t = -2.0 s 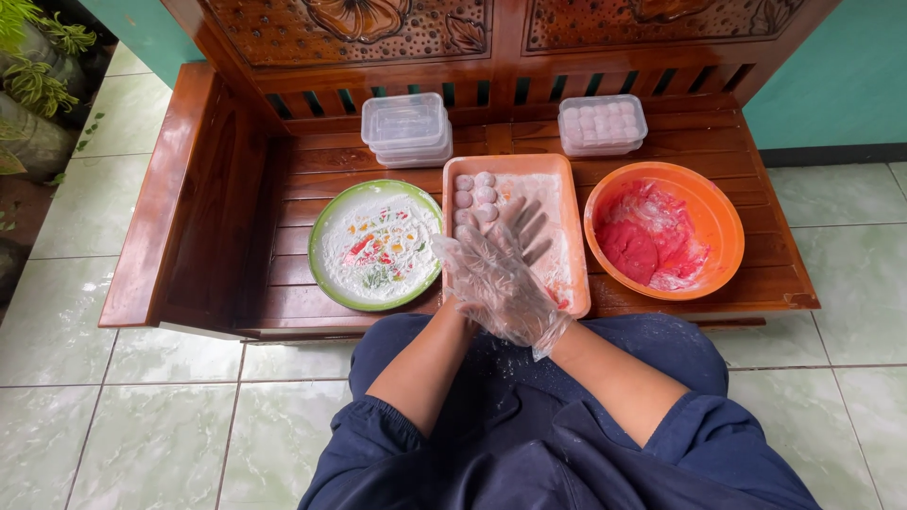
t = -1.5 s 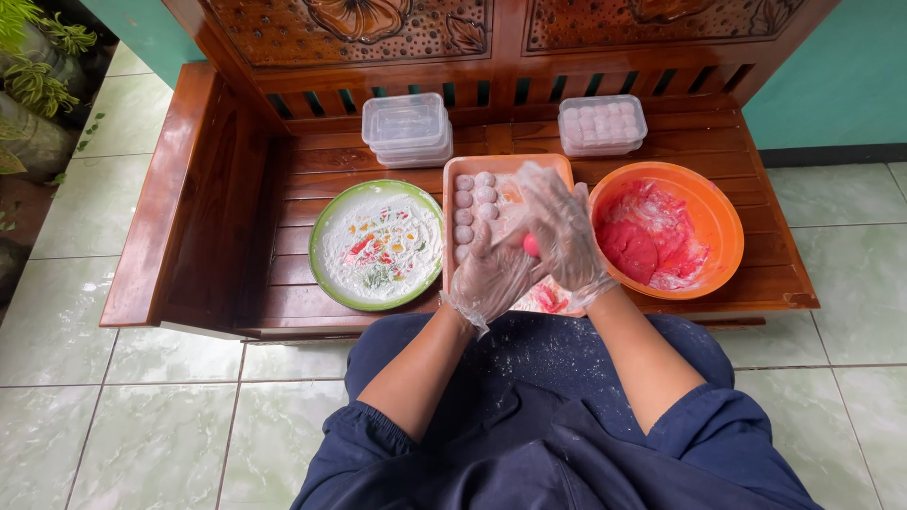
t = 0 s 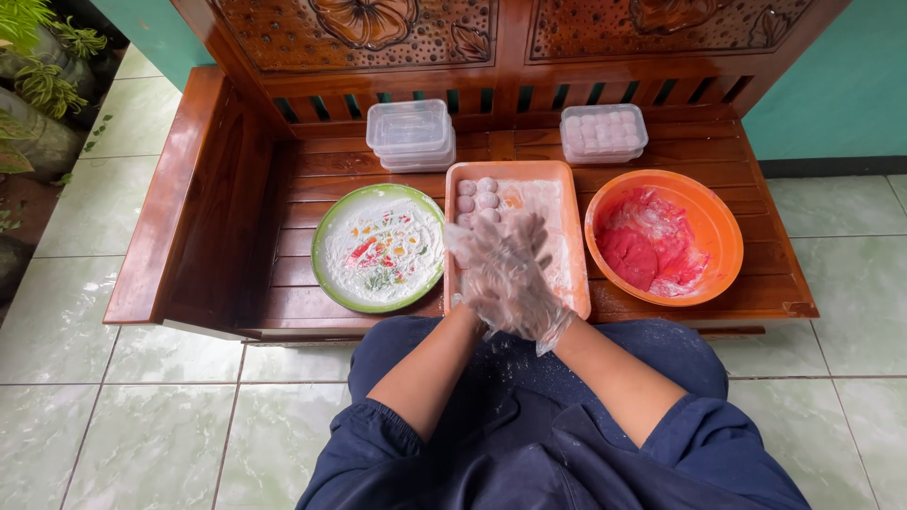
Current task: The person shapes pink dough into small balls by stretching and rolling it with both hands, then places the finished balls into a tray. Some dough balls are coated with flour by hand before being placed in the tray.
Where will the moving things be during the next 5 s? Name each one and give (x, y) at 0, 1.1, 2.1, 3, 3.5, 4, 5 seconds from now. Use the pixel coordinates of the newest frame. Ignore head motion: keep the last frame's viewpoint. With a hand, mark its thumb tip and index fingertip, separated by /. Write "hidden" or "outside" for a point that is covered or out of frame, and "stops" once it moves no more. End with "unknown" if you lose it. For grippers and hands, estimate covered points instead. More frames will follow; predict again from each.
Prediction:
left hand: (467, 277)/(466, 224) (465, 222)/(515, 208) (464, 226)/(511, 209) (467, 276)/(515, 215) (489, 226)/(543, 221) (461, 222)/(509, 203) (464, 228)/(504, 204)
right hand: (513, 226)/(536, 210) (443, 303)/(468, 241) (461, 301)/(455, 254) (461, 290)/(456, 249) (528, 218)/(520, 188) (459, 308)/(453, 263) (462, 303)/(453, 266)

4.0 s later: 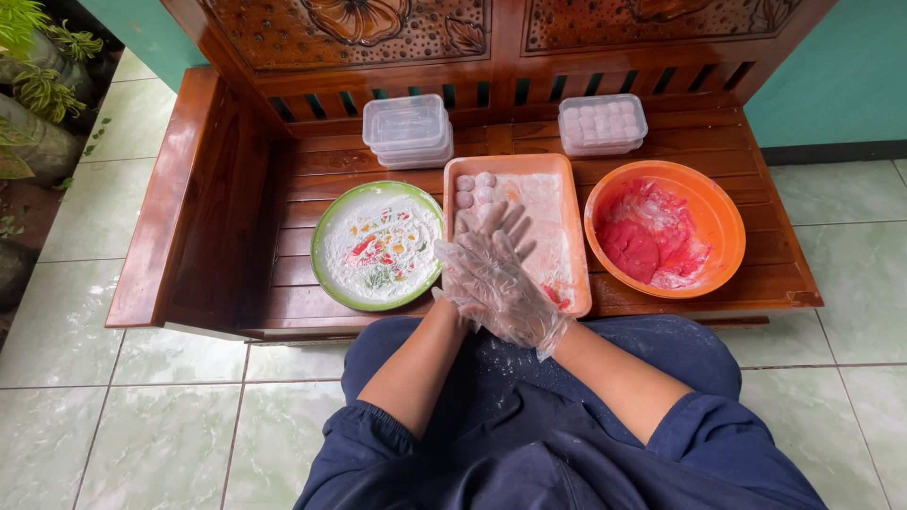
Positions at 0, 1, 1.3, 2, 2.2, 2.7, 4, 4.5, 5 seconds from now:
pink dough ball: hidden hidden (511, 255) (523, 248) (526, 246) (534, 242) hidden (538, 251) (538, 251)
left hand: (459, 218)/(507, 199) (463, 225)/(503, 199) (467, 214)/(533, 209) (484, 234)/(520, 205) (469, 220)/(510, 198) (531, 253)/(539, 230) (487, 207)/(480, 180) (504, 243)/(500, 213) (483, 224)/(481, 196)
right hand: (458, 306)/(451, 261) (461, 301)/(451, 264) (504, 242)/(500, 203) (477, 271)/(469, 229) (476, 266)/(474, 228) (533, 200)/(520, 177) (495, 252)/(485, 225) (538, 209)/(530, 184) (504, 255)/(491, 233)

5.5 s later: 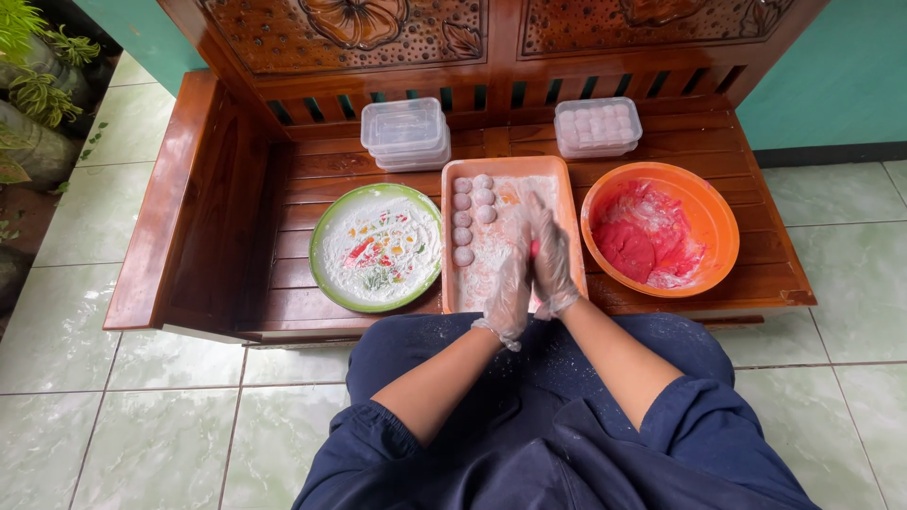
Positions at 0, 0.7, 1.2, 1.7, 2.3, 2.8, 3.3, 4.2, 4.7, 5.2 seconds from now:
pink dough ball: (534, 248) (488, 249) (539, 244) (498, 255) (426, 220) (415, 238) (416, 254) (420, 258) (422, 260) (421, 242)
left hand: (535, 261)/(530, 234) (460, 200)/(473, 185) (506, 264)/(519, 242) (493, 233)/(492, 233) (419, 187)/(433, 199) (410, 202)/(416, 214) (407, 214)/(407, 221) (422, 268)/(423, 263) (410, 254)/(413, 251) (431, 259)/(430, 259)
right hand: (544, 208)/(529, 189) (497, 252)/(487, 224) (571, 195)/(541, 178) (501, 234)/(484, 215) (645, 177)/(593, 156) (642, 185)/(598, 176) (627, 184)/(583, 176) (611, 186)/(569, 181) (603, 187)/(566, 182) (610, 185)/(575, 180)

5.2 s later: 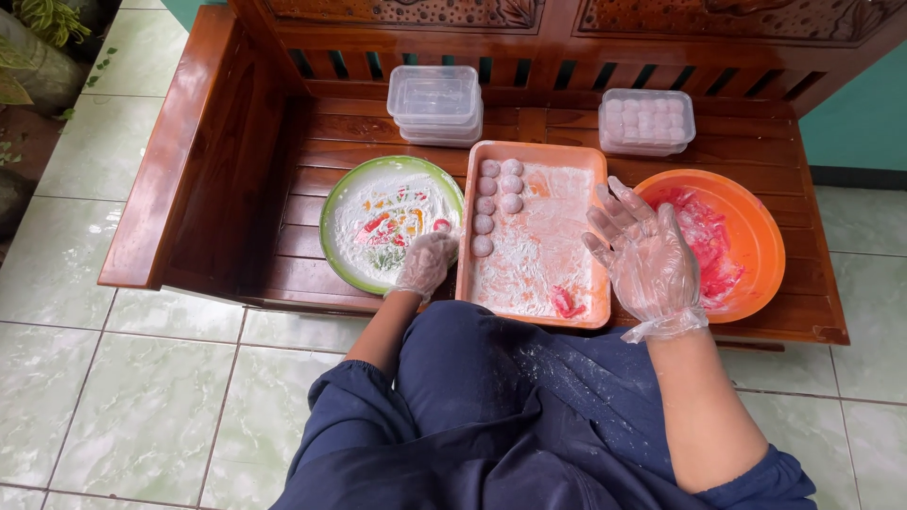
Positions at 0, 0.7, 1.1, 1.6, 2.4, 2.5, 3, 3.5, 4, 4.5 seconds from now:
pink dough ball: (441, 227) (445, 225) (437, 252) (448, 234) (433, 255) (431, 258) (433, 248) (474, 237) (515, 226) hidden
left hand: (449, 245)/(449, 245) (452, 217)/(449, 210) (439, 255)/(438, 252) (428, 238)/(441, 234) (430, 263)/(439, 262) (418, 257)/(427, 258) (443, 252)/(437, 250) (500, 218)/(494, 209) (513, 218)/(513, 218) (534, 229)/(538, 226)

